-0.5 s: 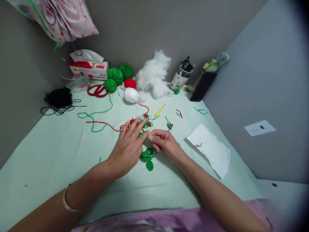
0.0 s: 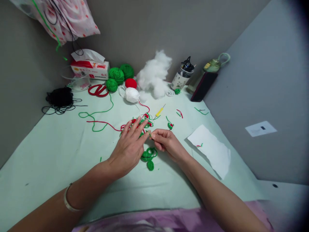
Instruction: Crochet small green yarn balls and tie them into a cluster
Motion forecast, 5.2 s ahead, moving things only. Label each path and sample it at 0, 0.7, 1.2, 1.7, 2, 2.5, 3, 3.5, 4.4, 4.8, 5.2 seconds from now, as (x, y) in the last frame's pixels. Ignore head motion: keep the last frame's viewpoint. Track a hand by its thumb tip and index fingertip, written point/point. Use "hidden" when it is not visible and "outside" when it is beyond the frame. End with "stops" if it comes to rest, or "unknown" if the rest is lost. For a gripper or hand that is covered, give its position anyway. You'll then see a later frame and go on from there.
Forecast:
left hand: (138, 142)/(150, 135) (147, 140)/(150, 138) (145, 139)/(149, 137) (146, 142)/(151, 138) (145, 142)/(152, 138) (146, 143)/(152, 140) (149, 136)/(157, 138) (144, 137)/(149, 137) (142, 138)/(149, 135) stops
right hand: (150, 134)/(151, 140) (146, 138)/(148, 145) (148, 136)/(149, 143) (147, 136)/(151, 139) (148, 137)/(151, 141) (152, 137)/(150, 136) (151, 143)/(144, 142) (151, 137)/(146, 139) (149, 136)/(147, 144) (149, 136)/(147, 145) (149, 135)/(150, 144)

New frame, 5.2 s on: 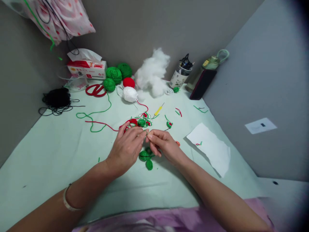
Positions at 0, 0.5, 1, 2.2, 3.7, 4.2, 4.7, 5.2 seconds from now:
left hand: (140, 140)/(147, 134) (139, 142)/(148, 134) (138, 143)/(149, 134) (141, 136)/(142, 137) (140, 135)/(138, 137) (145, 136)/(141, 139) (142, 138)/(139, 141) (138, 134)/(134, 138)

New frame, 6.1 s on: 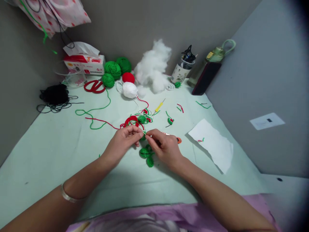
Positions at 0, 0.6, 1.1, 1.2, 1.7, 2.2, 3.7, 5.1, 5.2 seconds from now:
small green crocheted ball with yarn tail: (143, 137) (144, 137) (143, 136) (143, 136) (144, 136) (145, 137) (158, 138) stops
left hand: (144, 133)/(143, 136) (144, 134)/(143, 136) (142, 136)/(140, 138) (141, 136)/(139, 139) (144, 136)/(141, 137) (144, 139)/(140, 140) (142, 131)/(141, 135) (139, 129)/(139, 132) (139, 127)/(137, 130)
right hand: (148, 136)/(147, 140) (147, 137)/(146, 141) (148, 138)/(146, 142) (148, 137)/(146, 142) (148, 133)/(141, 132) (148, 138)/(147, 140) (145, 140)/(146, 142) (144, 142)/(146, 145) (144, 141)/(146, 144)

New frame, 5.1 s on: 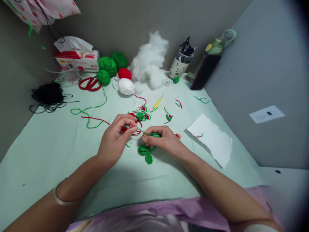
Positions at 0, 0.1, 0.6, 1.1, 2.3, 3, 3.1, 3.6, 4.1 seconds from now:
cluster of green crocheted balls: (146, 152) (146, 152) (146, 152) (146, 152) (148, 152) (133, 138) (132, 138) (135, 141) (133, 143)
small green crocheted ball with yarn tail: (155, 135) (155, 135) (155, 135) (156, 135) (167, 126) (166, 133) (164, 135) stops
left hand: (136, 127)/(136, 130) (136, 125)/(134, 127) (143, 130)/(139, 138) (140, 126)/(138, 132) (150, 143)/(145, 143) (141, 128)/(139, 134) (140, 126)/(137, 136) (144, 134)/(138, 142) (143, 131)/(143, 138)
right hand: (142, 139)/(144, 142) (142, 139)/(144, 142) (142, 138)/(144, 141) (143, 138)/(144, 135) (154, 124)/(154, 125) (156, 123)/(157, 124) (153, 127)/(153, 125) (148, 131)/(144, 125) (149, 129)/(152, 127)

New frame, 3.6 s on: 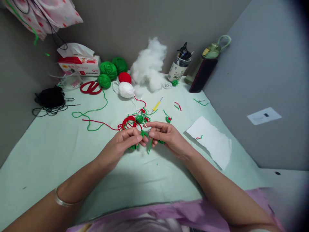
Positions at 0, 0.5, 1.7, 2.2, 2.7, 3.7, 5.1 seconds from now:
cluster of green crocheted balls: (135, 143) (133, 146) (138, 151) stops
left hand: (143, 136)/(138, 144) (143, 134)/(143, 141) (142, 131)/(143, 137) (146, 134)/(145, 141) stops
right hand: (148, 134)/(144, 127) (149, 132)/(152, 130) (148, 135)/(146, 131) (147, 137)/(145, 136) (148, 134)/(149, 136) (147, 134)/(148, 136) (149, 132)/(152, 132)

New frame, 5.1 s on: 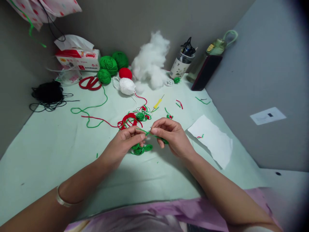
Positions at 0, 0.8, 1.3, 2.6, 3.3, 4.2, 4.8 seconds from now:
small green crocheted ball with yarn tail: (164, 140) (164, 141) (152, 144) (147, 138) (147, 138) (148, 136) (144, 137)
right hand: (150, 130)/(153, 130) (150, 130)/(152, 131) (151, 129)/(152, 129) (149, 130)/(152, 131) (147, 131)/(151, 132) (148, 131)/(146, 134) (150, 135)/(146, 136)

